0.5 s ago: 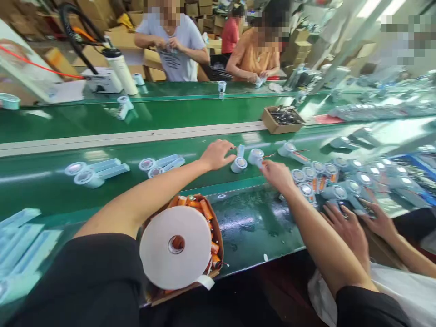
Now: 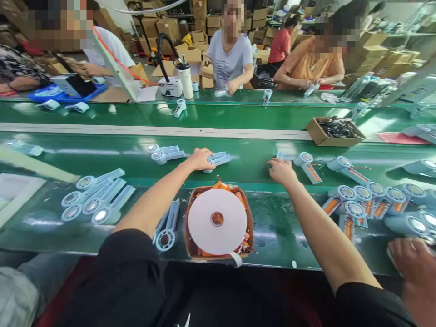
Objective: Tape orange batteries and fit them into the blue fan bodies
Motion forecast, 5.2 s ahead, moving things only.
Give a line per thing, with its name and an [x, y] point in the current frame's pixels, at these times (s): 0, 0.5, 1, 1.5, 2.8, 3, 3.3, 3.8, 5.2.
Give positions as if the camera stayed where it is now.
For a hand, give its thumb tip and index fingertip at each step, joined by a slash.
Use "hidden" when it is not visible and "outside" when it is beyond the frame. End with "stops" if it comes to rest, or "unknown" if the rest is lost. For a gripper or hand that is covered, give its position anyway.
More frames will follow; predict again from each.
white tape roll: [217, 220] [217, 220] [209, 216] [174, 214] [190, 218] [188, 214] [190, 213] [207, 208] [207, 208]
light blue fan body: [279, 161] [253, 205] [259, 208] [259, 208] [259, 208] [259, 208] [259, 208] [259, 208] [264, 167]
pair of light blue fan bodies: [215, 161] [167, 190] [156, 190] stops
orange battery: hidden hidden hidden hidden [228, 242] [229, 239] [246, 225] [317, 214] [281, 162]
left hand: [212, 166]/[211, 157] [164, 196]/[163, 188] [208, 249]/[215, 224] [182, 238]/[176, 222] [185, 244]/[195, 224] [187, 240]/[193, 220] [214, 239]/[199, 214] [257, 223]/[249, 208] [251, 168]/[263, 170]
right hand: [262, 165]/[264, 161] [257, 223]/[247, 211] [258, 240]/[249, 228] unknown

